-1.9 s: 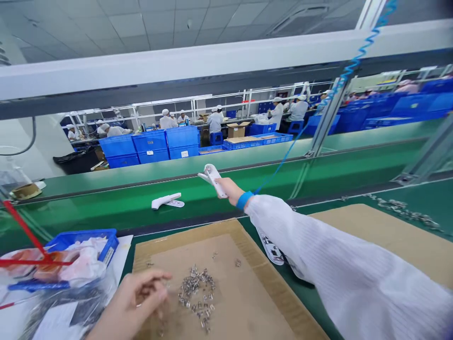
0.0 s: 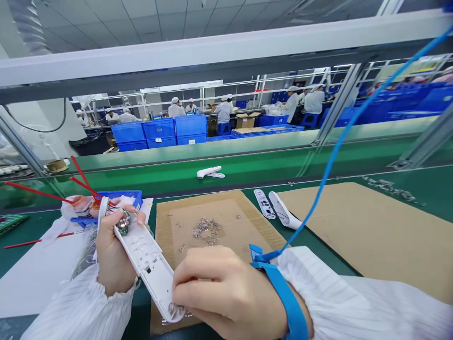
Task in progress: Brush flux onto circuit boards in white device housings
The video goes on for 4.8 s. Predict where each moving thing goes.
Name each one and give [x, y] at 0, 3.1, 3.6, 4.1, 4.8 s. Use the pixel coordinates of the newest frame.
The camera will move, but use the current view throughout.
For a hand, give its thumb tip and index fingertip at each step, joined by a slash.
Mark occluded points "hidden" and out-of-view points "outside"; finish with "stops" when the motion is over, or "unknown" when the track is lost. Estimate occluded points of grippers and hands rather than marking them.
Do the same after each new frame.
white device housing with wired cover: [146, 260] [215, 172] stops
white device housing with wired cover: [279, 209] [235, 272] [142, 294] [61, 314] [46, 294]
right hand: [180, 294]/[174, 312] [232, 238]/[212, 250] [185, 241]/[177, 241] [185, 240]/[181, 247] [106, 319]/outside

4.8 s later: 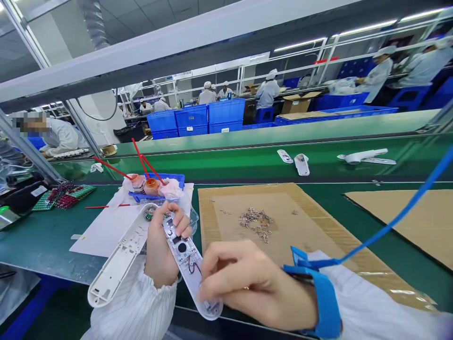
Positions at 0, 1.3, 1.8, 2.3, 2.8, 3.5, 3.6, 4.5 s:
white device housing with wired cover: [134, 250] [216, 224] [205, 225] [213, 233] [213, 234] [226, 222] [229, 221] [309, 158]
left hand: [171, 200]/[175, 208] [217, 228]/[213, 208] [225, 238]/[201, 205] [205, 232]/[198, 220] [199, 235]/[194, 222] [207, 216]/[211, 210] [208, 216]/[213, 209] [228, 235]/[230, 246]
right hand: [208, 285]/[193, 299] [222, 281]/[214, 291] [225, 277]/[210, 285] [228, 279]/[215, 290] [212, 287]/[223, 302] [238, 269]/[240, 281] [242, 266]/[243, 273] [315, 218]/[299, 214]

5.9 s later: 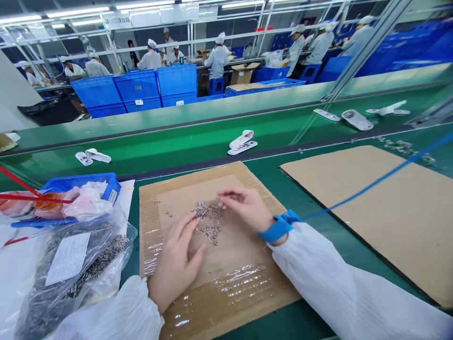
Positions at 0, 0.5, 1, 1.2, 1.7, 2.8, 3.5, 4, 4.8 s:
pile of small metal clips: [208, 221] [221, 233] [232, 248] [227, 250] stops
left hand: [200, 243]/[201, 221] [217, 266]/[227, 244] [221, 272]/[235, 257] [203, 243]/[211, 232] [201, 234]/[204, 217] [205, 237]/[206, 215] [206, 229]/[203, 209] [207, 233]/[208, 214] [209, 235]/[212, 215]
right hand: [220, 198]/[217, 195] [217, 208]/[209, 209] [203, 201]/[202, 205] [211, 196]/[210, 201] [206, 207]/[195, 204] [215, 193]/[210, 195] [223, 198]/[220, 203] [222, 206]/[219, 202] [215, 202]/[211, 198]

